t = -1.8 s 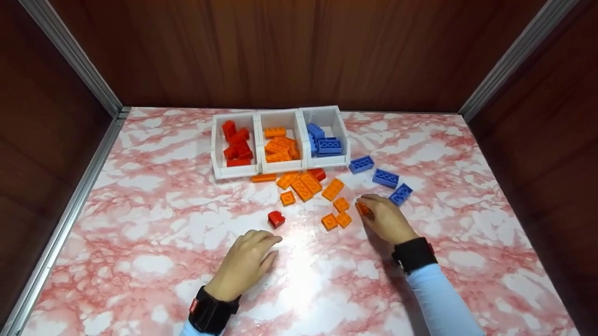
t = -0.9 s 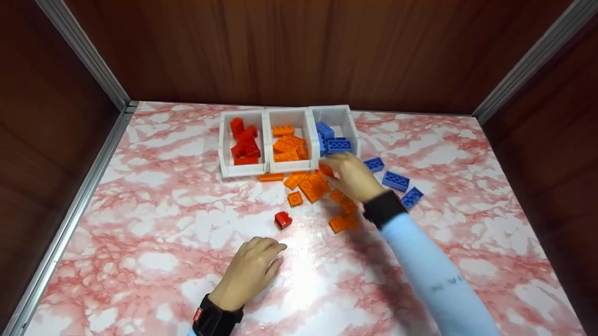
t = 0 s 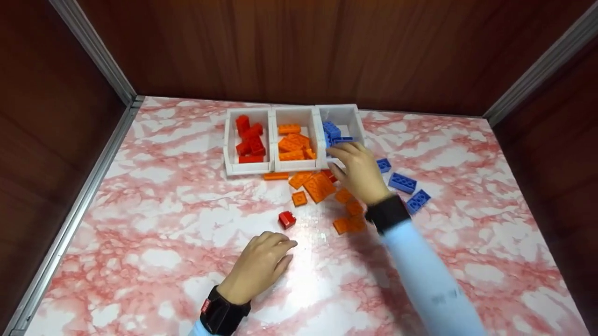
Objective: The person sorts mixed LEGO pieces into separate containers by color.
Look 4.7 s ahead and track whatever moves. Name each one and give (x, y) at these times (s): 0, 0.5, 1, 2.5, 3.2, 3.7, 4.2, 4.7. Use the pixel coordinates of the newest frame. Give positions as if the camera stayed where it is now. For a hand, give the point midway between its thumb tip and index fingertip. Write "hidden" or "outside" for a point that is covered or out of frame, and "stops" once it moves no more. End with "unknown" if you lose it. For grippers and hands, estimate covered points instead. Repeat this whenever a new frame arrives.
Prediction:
small orange square brick: (341, 226) (341, 226) (344, 226) (327, 214) (295, 137) hidden hidden hidden
left hand: (299, 247) (330, 225) (354, 223) (336, 215) (307, 137) (296, 149) (280, 182) (283, 193)
right hand: (332, 155) (375, 190) (378, 190) (387, 189) stops

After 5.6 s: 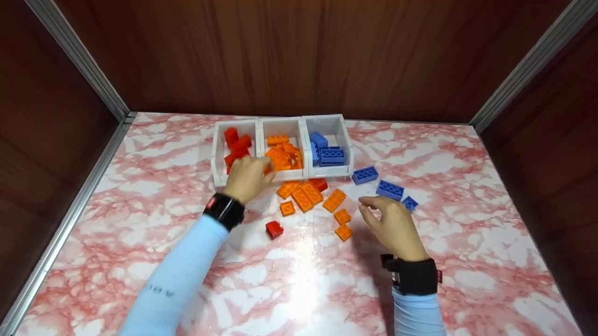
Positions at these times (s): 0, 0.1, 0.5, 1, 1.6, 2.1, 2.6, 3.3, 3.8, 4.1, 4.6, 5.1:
orange rectangular brick: (272, 164) (278, 154) (290, 151) (284, 152) (284, 152) (284, 152) (284, 152) (284, 152) (284, 152) hidden hidden hidden
small orange square brick: (342, 217) (342, 217) (342, 217) (342, 217) (342, 217) (339, 217) (336, 224) (348, 244) (318, 174) (284, 147) hidden hidden
left hand: (280, 171) (282, 161) (293, 152) (297, 164) (292, 195) (297, 205) (298, 208) (295, 209) (293, 210) (288, 209) (288, 209) (286, 202)
right hand: (364, 201) (364, 200) (366, 200) (365, 201) (356, 203) (348, 201) (343, 221) (348, 237) (316, 172) (285, 146) (290, 148) (341, 202)

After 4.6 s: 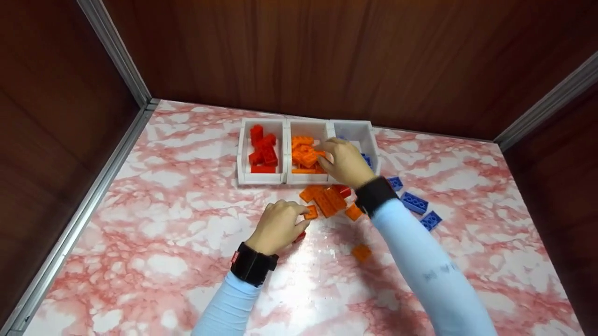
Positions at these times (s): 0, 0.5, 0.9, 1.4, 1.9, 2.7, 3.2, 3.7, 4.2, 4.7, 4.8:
small orange square brick: (310, 213) (310, 213) (312, 212) (315, 216) (311, 179) (311, 143) stops
small red square brick: (300, 236) (300, 236) (300, 236) (300, 236) (300, 236) (300, 236) (300, 236) (300, 236) (300, 240) (290, 229) (282, 213)
left hand: (314, 214) (312, 207) (314, 212) (320, 214) (313, 185) (313, 141) (318, 168) (309, 218) (306, 240) (297, 227) (293, 212)
right hand: (321, 152) (371, 213) (395, 241) (391, 253) (388, 265) (395, 262) (390, 261) (377, 228) (365, 200) (360, 196) (359, 196)

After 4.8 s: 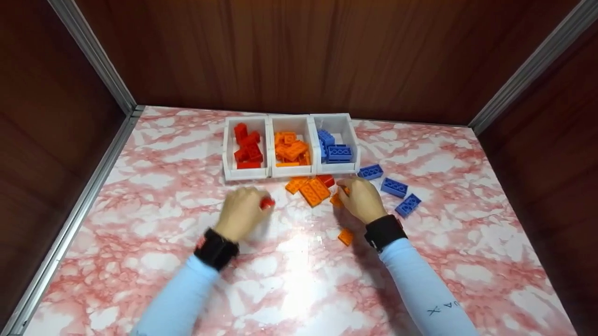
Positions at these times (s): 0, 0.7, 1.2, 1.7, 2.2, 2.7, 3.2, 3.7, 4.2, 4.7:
small red square brick: (266, 203) (244, 135) (246, 130) (239, 129) stops
red brick: (326, 180) (326, 180) (326, 180) (326, 180) (323, 179) (324, 179) (332, 187) (340, 198) (349, 204) (340, 187)
orange rectangular brick: (320, 189) (320, 189) (320, 189) (320, 189) (320, 189) (320, 189) (322, 194) (329, 206) (333, 210) (333, 210)
left hand: (278, 202) (254, 133) (254, 129) (268, 139) (281, 170) (287, 194) (296, 201) (298, 210) (290, 224) (292, 231)
right hand: (341, 183) (342, 183) (339, 183) (340, 182) (332, 176) (331, 176) (338, 187) (346, 199) (354, 206) (344, 189)

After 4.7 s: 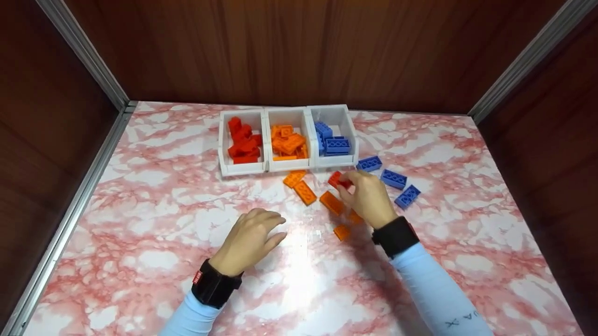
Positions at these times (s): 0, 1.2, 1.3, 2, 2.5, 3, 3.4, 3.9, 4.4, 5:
red brick: (338, 180) (250, 145) (250, 145) (251, 154) stops
orange rectangular brick: (293, 177) (293, 177) (293, 177) (293, 177) (293, 177) (298, 176) (294, 188) (292, 164) (291, 127) (295, 127)
orange rectangular brick: (305, 192) (305, 192) (305, 192) (305, 192) (305, 192) (305, 192) (311, 199) stops
left hand: (291, 226) (271, 224) (272, 225) (284, 213) (291, 188) (298, 180) (296, 192) (295, 172) (293, 132) (295, 124)
right hand: (343, 182) (256, 149) (258, 149) (305, 161) (357, 191) (368, 193) (365, 183) stops

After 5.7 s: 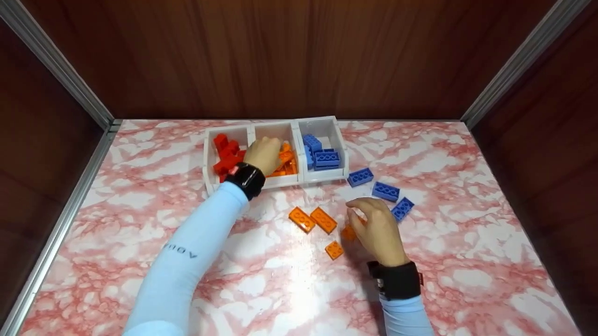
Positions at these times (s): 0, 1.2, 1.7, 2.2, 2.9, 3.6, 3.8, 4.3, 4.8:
orange rectangular brick: (323, 220) (323, 220) (323, 220) (322, 220) (320, 199) (286, 152) (280, 144) (276, 143) (276, 143)
left hand: (286, 152) (300, 219) (303, 226) (296, 225) (280, 215) (278, 214) (277, 213) (278, 214) (283, 217)
right hand: (352, 204) (361, 226) (351, 232) (332, 221) (326, 205) (290, 151) (285, 144) (287, 144) (312, 176)

